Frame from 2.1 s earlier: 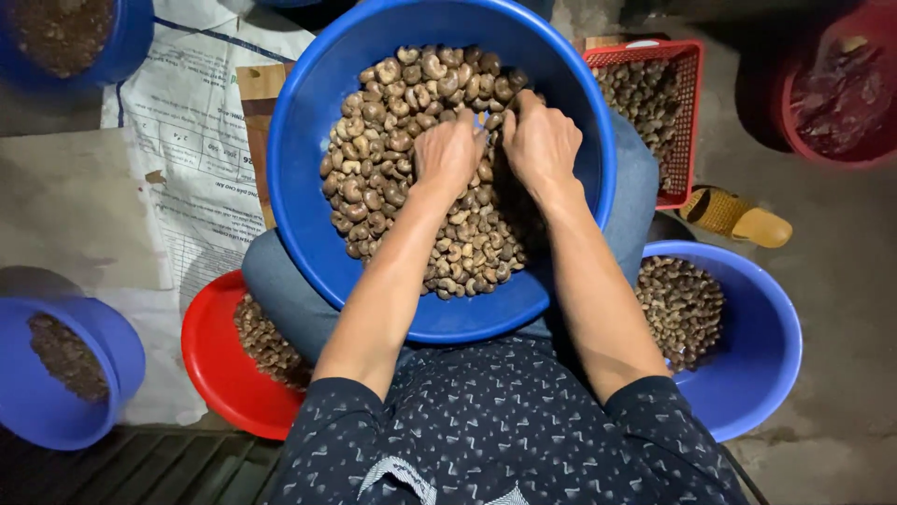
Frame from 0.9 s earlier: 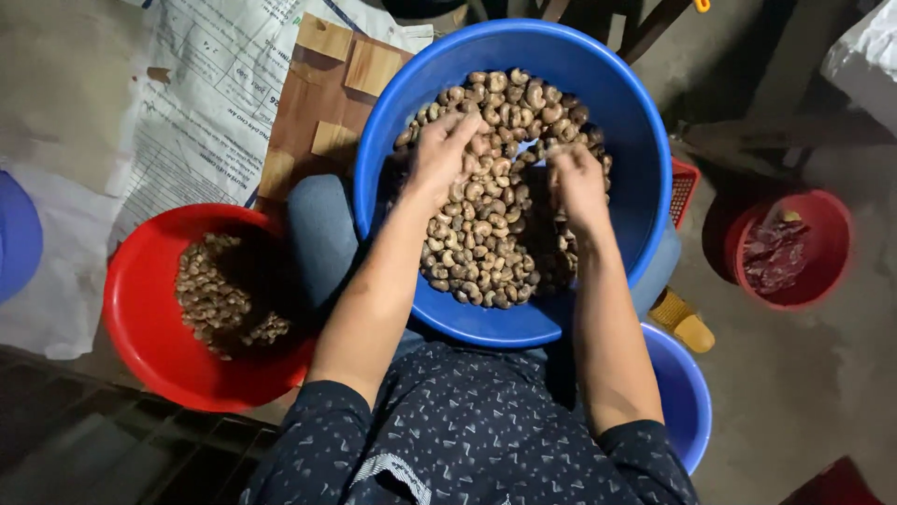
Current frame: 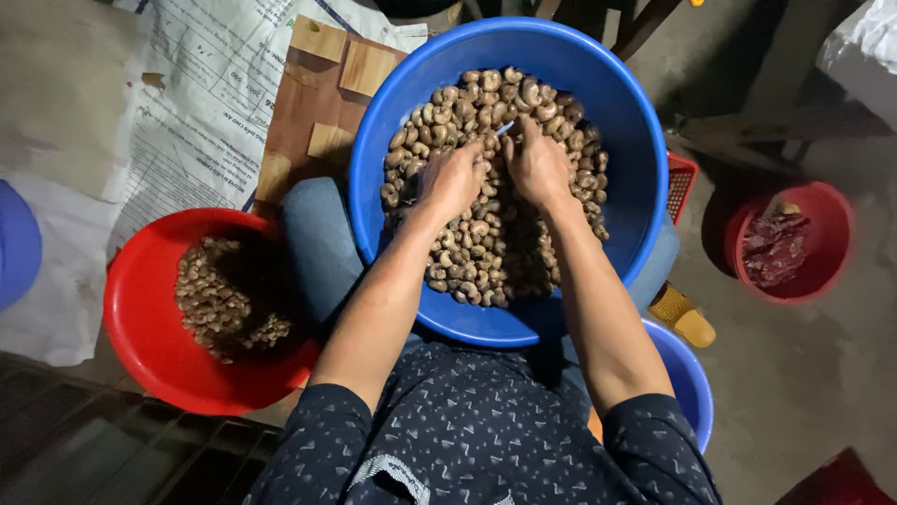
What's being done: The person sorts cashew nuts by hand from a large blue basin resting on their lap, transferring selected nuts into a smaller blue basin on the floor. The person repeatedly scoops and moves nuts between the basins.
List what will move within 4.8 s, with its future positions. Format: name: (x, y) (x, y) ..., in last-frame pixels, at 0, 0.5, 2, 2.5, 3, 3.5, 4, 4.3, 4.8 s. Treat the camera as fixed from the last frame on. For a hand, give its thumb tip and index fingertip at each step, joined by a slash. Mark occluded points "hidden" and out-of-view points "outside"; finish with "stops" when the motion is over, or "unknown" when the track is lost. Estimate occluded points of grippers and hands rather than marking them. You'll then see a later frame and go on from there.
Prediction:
handful of cashew nuts: hidden (545, 174) (547, 181) hidden hidden hidden hidden (512, 220) (515, 226)
left hand: (483, 170)/(483, 168) (485, 166)/(483, 172) (477, 186)/(479, 177) (478, 187)/(469, 185) (470, 122)/(492, 136) (478, 175)/(467, 170) (492, 169)/(478, 168) (536, 218)/(530, 218) (545, 242)/(539, 207)
right hand: (504, 142)/(516, 134) (544, 143)/(544, 164) (559, 139)/(545, 160) (492, 187)/(492, 180) (486, 198)/(488, 192) (517, 166)/(510, 166) (541, 169)/(522, 178) (528, 182)/(492, 189) (521, 188)/(504, 190)

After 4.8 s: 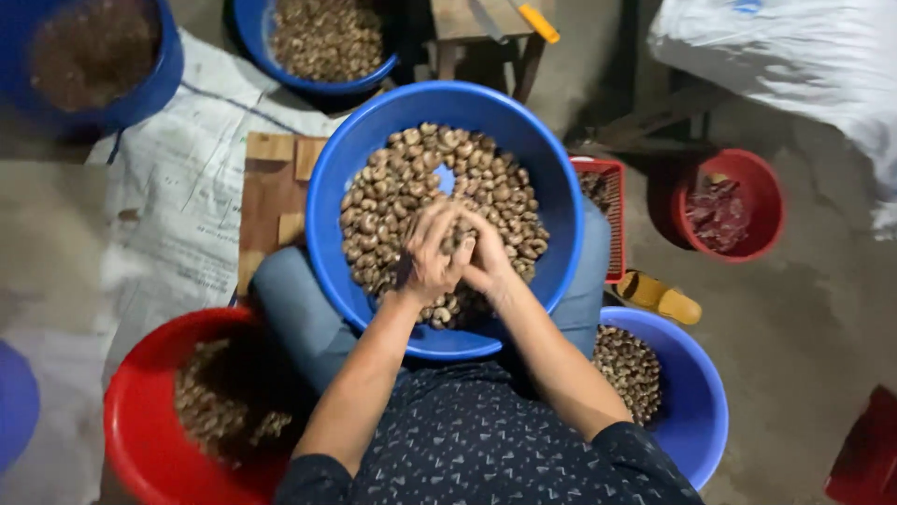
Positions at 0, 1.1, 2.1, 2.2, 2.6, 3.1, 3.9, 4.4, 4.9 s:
handful of cashew nuts: (455, 238) (632, 379) hidden hidden hidden hidden hidden hidden hidden
left hand: (473, 237)/(462, 212) (475, 230)/(472, 209) (422, 185)/(415, 182) (423, 183)/(415, 188) (399, 195)/(417, 176) (423, 261)/(422, 243) (410, 239)/(408, 244) (413, 246)/(409, 241) (388, 254)/(378, 248)
right hand: (458, 210)/(444, 216) (644, 365)/(634, 360) (543, 249)/(538, 235) (486, 257)/(471, 234) (453, 238)/(442, 225) (468, 208)/(465, 200) (431, 274)/(439, 261) (427, 275)/(440, 270) (459, 213)/(459, 222)

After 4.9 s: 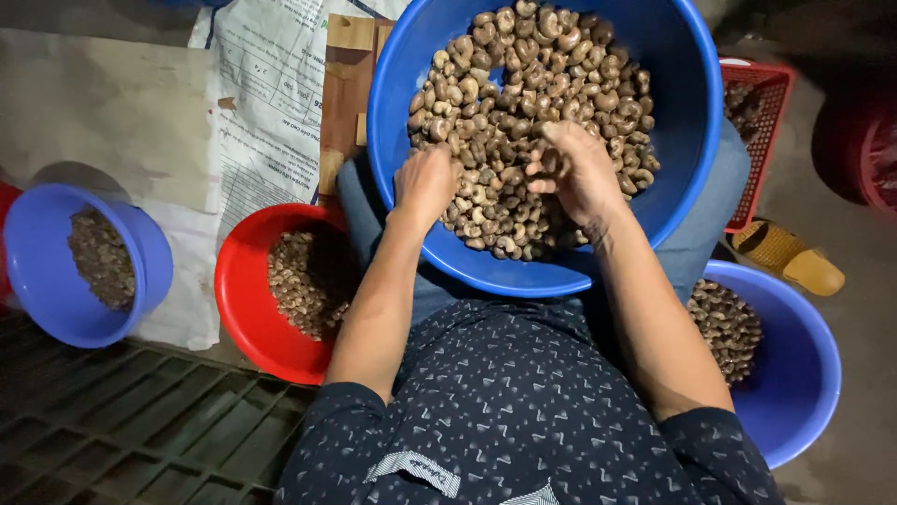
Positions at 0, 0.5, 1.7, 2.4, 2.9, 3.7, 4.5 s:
left hand: (458, 168)/(448, 161) (462, 169)/(459, 164) (474, 137)/(466, 145) (458, 144)/(466, 137) (476, 183)/(468, 170) (489, 191)/(490, 177) (499, 176)/(502, 170)
right hand: (544, 127)/(543, 139) (492, 188)/(496, 174) (509, 189)/(518, 176) (476, 177)/(487, 162) (518, 178)/(522, 168) (587, 118)/(554, 129) (513, 220)/(519, 198)

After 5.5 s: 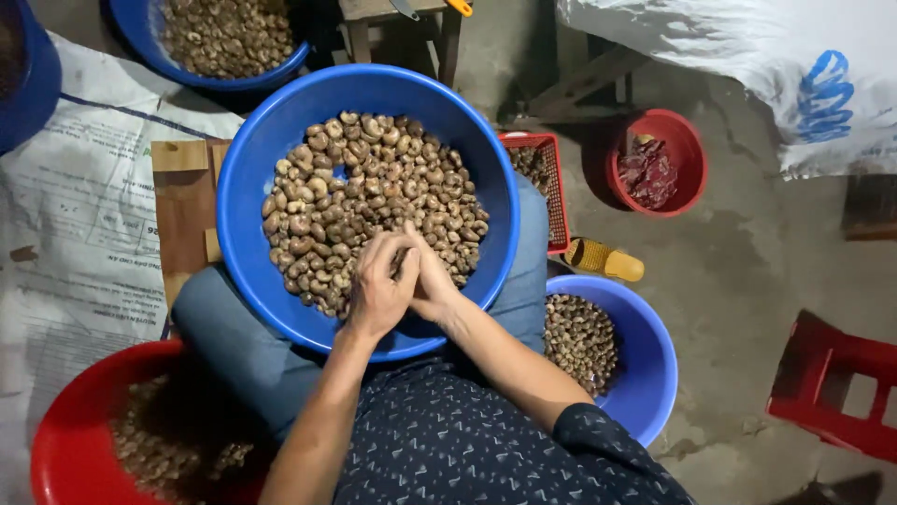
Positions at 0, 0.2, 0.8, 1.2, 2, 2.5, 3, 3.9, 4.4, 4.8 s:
handful of cashew nuts: (399, 262) (416, 259) (586, 320) (600, 362) hidden hidden hidden hidden hidden hidden
left hand: (414, 250)/(415, 247) (398, 244)/(406, 229) (397, 277)/(394, 266) (399, 271)/(399, 265) (390, 256)/(390, 262) (410, 271)/(398, 274) (420, 277)/(419, 267) (401, 237)/(396, 260) (393, 230)/(408, 237) (419, 252)/(417, 259)
right hand: (404, 223)/(380, 242) (417, 229)/(400, 239) (579, 296)/(577, 302) (586, 333)/(607, 335) (434, 278)/(427, 264) (432, 247)/(433, 243) (430, 244)/(452, 241) (456, 212)/(453, 217) (425, 257)/(437, 254) (422, 260)/(431, 258)

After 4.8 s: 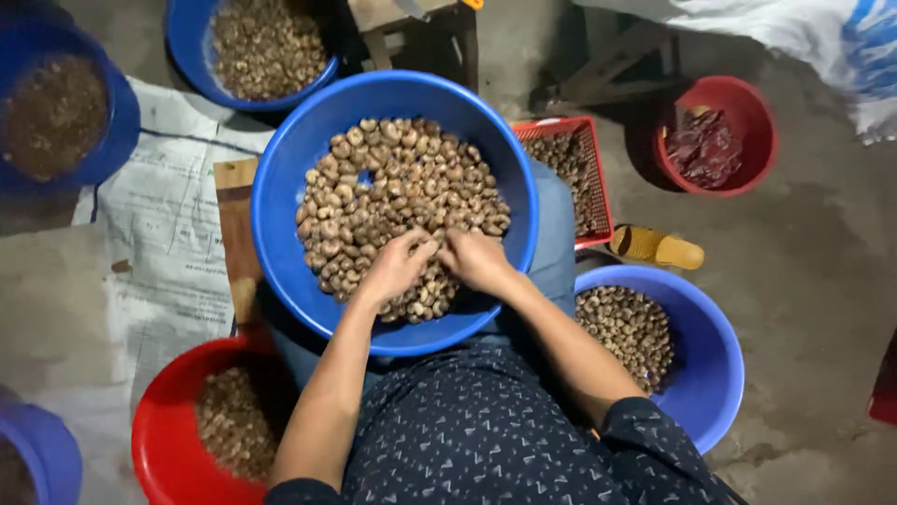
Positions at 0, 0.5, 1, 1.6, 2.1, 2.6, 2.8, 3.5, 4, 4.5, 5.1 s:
handful of cashew nuts: hidden (495, 218) hidden hidden (475, 228) (462, 236) (457, 239) (441, 248) (432, 245) (592, 242) (645, 344)
left hand: (435, 244)/(435, 251) (436, 248)/(438, 249) (436, 254)/(438, 246) (389, 201)/(391, 201) (419, 225)/(418, 221) (426, 228)/(426, 214) (409, 216)/(404, 209) (386, 208)/(386, 203) (435, 235)/(437, 220) (435, 292)/(439, 277) (442, 246)/(440, 242)
right hand: (441, 252)/(452, 249) (507, 181)/(488, 205) (453, 212)/(462, 228) (439, 246)/(455, 249) (467, 188)/(460, 214) (435, 256)/(438, 236) (436, 254)/(433, 235) (422, 224)/(427, 232) (427, 206)/(413, 221) (606, 205)/(584, 218) (654, 323)/(649, 332)

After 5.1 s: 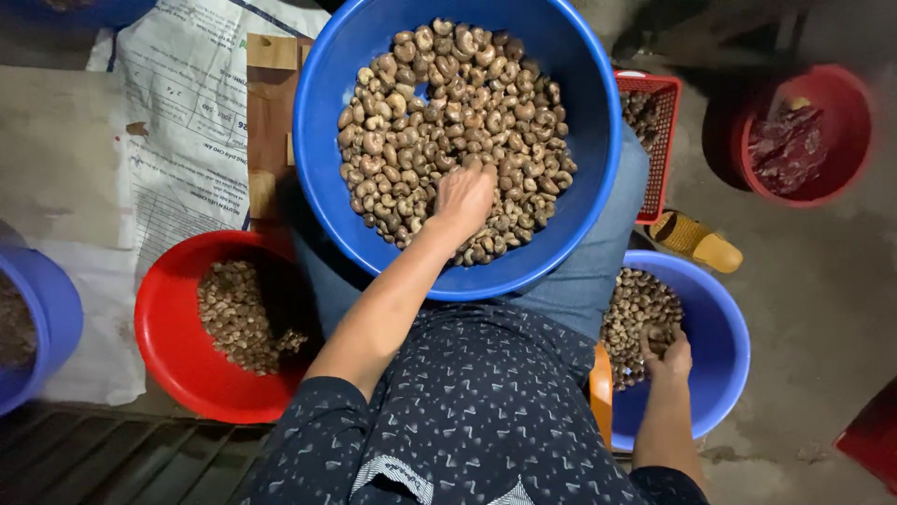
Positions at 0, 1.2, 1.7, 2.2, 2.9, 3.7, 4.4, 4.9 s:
left hand: (489, 192)/(487, 188) (451, 125)/(460, 111) (473, 154)/(474, 156) (485, 137)/(488, 126) (468, 108)/(477, 112) (481, 136)/(491, 137) (386, 100)/(388, 99) (406, 84)/(387, 75)
right hand: (676, 320)/(667, 327) (468, 170)/(482, 135) (510, 178)/(512, 161) (503, 136)/(517, 124) (506, 115)/(511, 93) (522, 72)/(513, 79) (508, 169)/(519, 173) (513, 201)/(514, 199)

